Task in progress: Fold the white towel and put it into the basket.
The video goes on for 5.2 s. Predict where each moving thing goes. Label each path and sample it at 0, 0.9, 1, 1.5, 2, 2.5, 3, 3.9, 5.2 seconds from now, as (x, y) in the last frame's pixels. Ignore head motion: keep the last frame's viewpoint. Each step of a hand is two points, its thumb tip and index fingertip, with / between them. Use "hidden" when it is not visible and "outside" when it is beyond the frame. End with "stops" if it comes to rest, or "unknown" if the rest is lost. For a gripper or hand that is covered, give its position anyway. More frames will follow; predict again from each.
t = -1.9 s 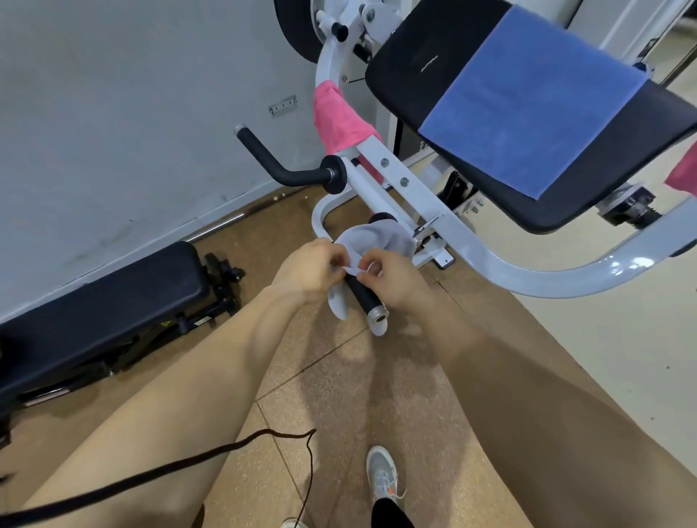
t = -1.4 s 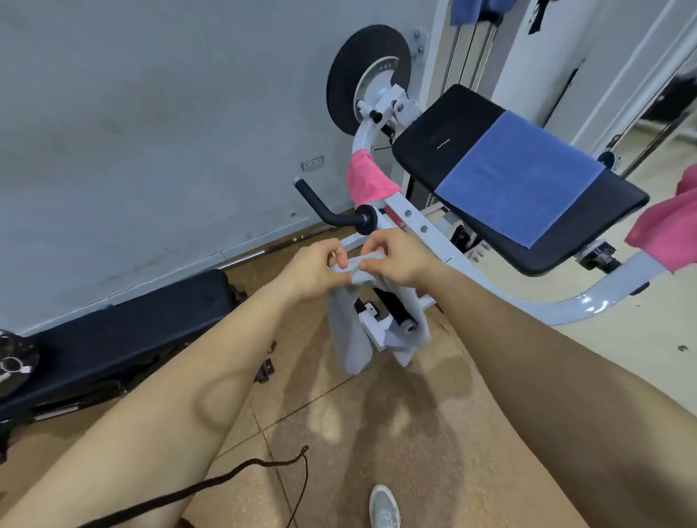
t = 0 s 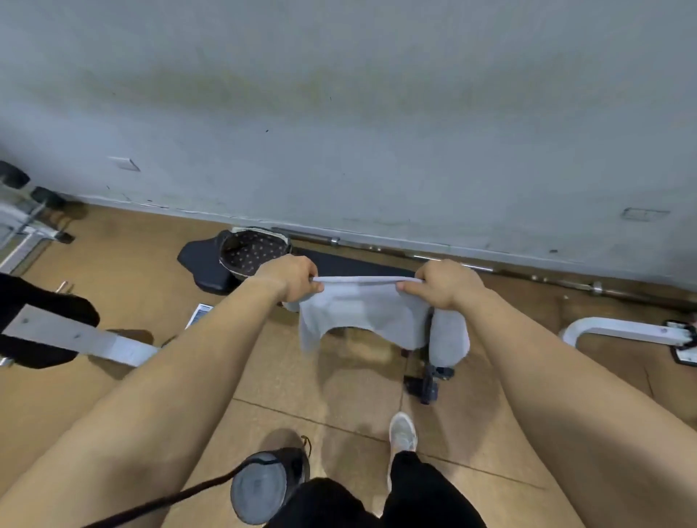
white towel: (370, 308) (323, 245) (310, 257) (322, 302) (358, 301) (351, 295) (351, 295) (351, 293) (377, 303)
left hand: (321, 284)/(310, 288) (289, 234)/(278, 230) (278, 253)/(264, 246) (308, 264)/(296, 268) (339, 255)/(337, 257) (325, 277)/(325, 263) (324, 284)/(324, 268) (403, 293)/(416, 294) (428, 270)/(435, 275)
right hand: (398, 283)/(428, 298) (363, 261)/(372, 264) (347, 278)/(355, 285) (373, 278)/(379, 284) (395, 267)/(404, 272) (355, 290)/(367, 280) (335, 297)/(345, 282) (401, 311)/(405, 315) (435, 326)/(430, 316)

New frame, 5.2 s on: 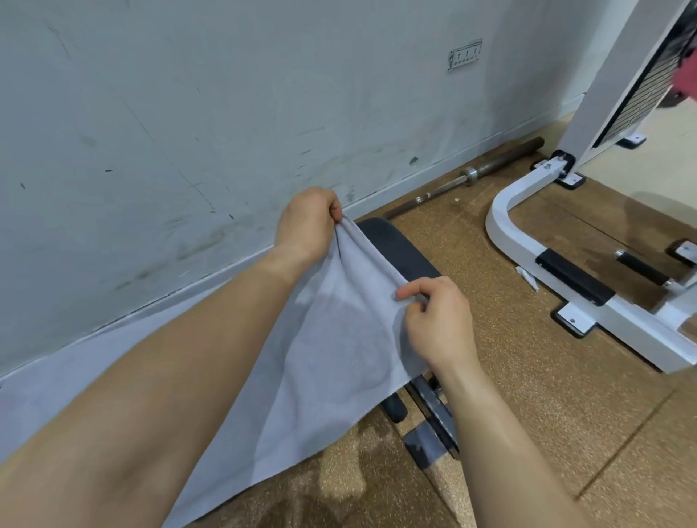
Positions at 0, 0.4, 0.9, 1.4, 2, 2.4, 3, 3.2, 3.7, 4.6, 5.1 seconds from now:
white towel: (267, 365) (250, 367) (198, 410) (198, 410) (160, 442) (170, 438) (236, 385) (253, 373) (274, 360) (334, 330) (328, 330)
left hand: (318, 221)/(338, 221) (355, 244)/(365, 214) (163, 411)/(174, 374) outside/(12, 520) outside outside/(12, 519) (28, 436)/(31, 406) (55, 406)/(28, 386) (73, 304)/(58, 291) (356, 211)/(353, 207) (361, 228)/(352, 217)
right hand: (422, 305)/(396, 296) (406, 307)/(412, 282) (232, 381)/(232, 345) outside/(65, 502) outside outside (128, 471)/(135, 484) (158, 456)/(168, 475) (270, 358)/(268, 367) (458, 317)/(454, 306) (411, 312)/(432, 279)

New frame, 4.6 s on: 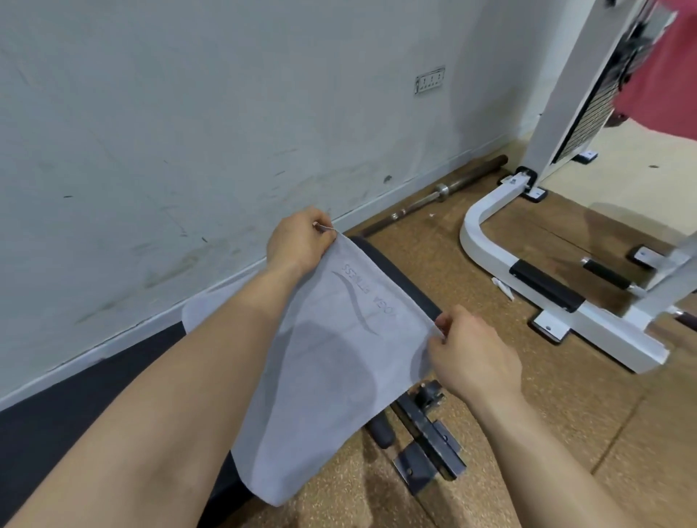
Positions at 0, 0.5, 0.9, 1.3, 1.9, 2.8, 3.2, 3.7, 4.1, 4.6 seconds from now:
white towel: (316, 354) (309, 355) (269, 422) (185, 505) (166, 503) (178, 507) (180, 516) outside outside outside
left hand: (333, 231)/(329, 227) (339, 248)/(330, 237) (236, 399)/(220, 394) (75, 455)/(94, 457) (52, 453)/(46, 463) (112, 438)/(90, 442) (125, 438)/(91, 454) outside/(101, 522) outside outside
right hand: (440, 333)/(436, 323) (393, 331)/(412, 297) (231, 399)/(220, 346) (123, 460)/(117, 478) (95, 431)/(61, 452) (121, 440)/(116, 414) (119, 469)/(126, 416) (146, 480)/(142, 479) (224, 413)/(215, 429) (233, 410)/(242, 407)

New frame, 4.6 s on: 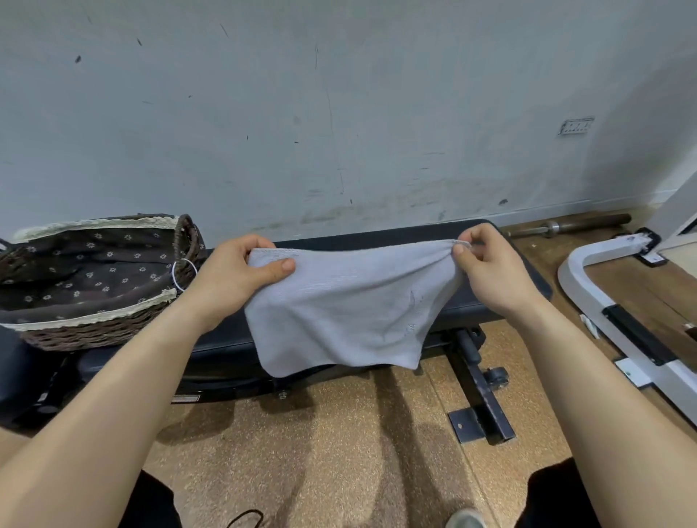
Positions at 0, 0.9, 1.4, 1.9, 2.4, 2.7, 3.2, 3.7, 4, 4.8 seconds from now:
white towel: (354, 305) (356, 290) (353, 239) (356, 269) (358, 271) (357, 271) (358, 276) (356, 285) (353, 301) (349, 298)
left hand: (299, 264)/(279, 262) (279, 215)/(281, 219) (277, 189)/(279, 188) (286, 274)/(288, 274) (283, 288)/(285, 290) (309, 284)/(298, 283) (344, 266)/(340, 242) (336, 277)/(323, 248) (311, 286)/(314, 264) (289, 268)/(281, 263)
right hand: (455, 242)/(456, 246) (436, 212)/(433, 215) (427, 190)/(426, 187) (434, 269)/(430, 271) (441, 271)/(431, 276) (425, 262)/(420, 270) (354, 265)/(363, 240) (380, 272)/(393, 248) (378, 292)/(391, 264) (359, 317)/(352, 292)

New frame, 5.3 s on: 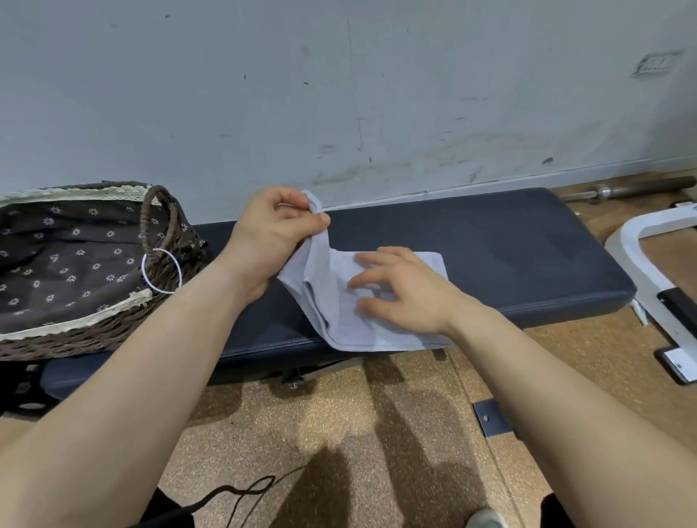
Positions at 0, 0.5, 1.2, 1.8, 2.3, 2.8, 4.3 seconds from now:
white towel: (354, 294) (405, 301) (407, 303) (394, 299) (397, 299) (372, 295) (363, 277)
left hand: (327, 217)/(310, 206) (426, 257)/(416, 250) (391, 255)/(404, 246) (386, 291)/(389, 253) (362, 272)/(332, 255) (367, 261)/(364, 249) (322, 262)/(329, 249)
right hand: (357, 301)/(346, 283) (445, 307)/(441, 273) (424, 266)/(413, 255) (403, 299)/(416, 254) (419, 289)/(418, 255) (395, 273)/(406, 221) (411, 264)/(401, 252)

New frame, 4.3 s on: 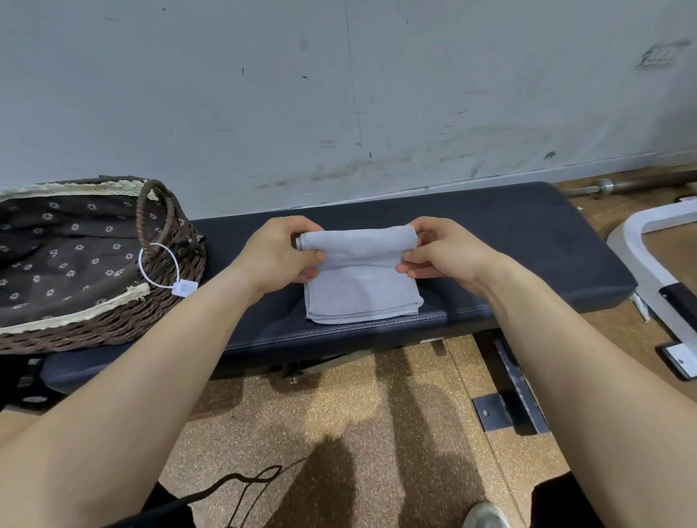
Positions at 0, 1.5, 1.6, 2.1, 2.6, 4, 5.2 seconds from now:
white towel: (360, 272) (353, 296) (354, 298) (371, 296) (371, 296) (371, 296) (304, 321)
left hand: (319, 257)/(326, 243) (337, 284)/(329, 297) (342, 254)/(329, 276) (348, 247)/(340, 245) (344, 251)/(335, 248) (368, 244)/(353, 242) (308, 344)/(298, 308)
right hand: (408, 259)/(398, 246) (361, 291)/(359, 259) (360, 290)/(358, 260) (375, 278)/(373, 273) (376, 257)/(381, 246) (408, 246)/(398, 240) (336, 314)/(334, 274)

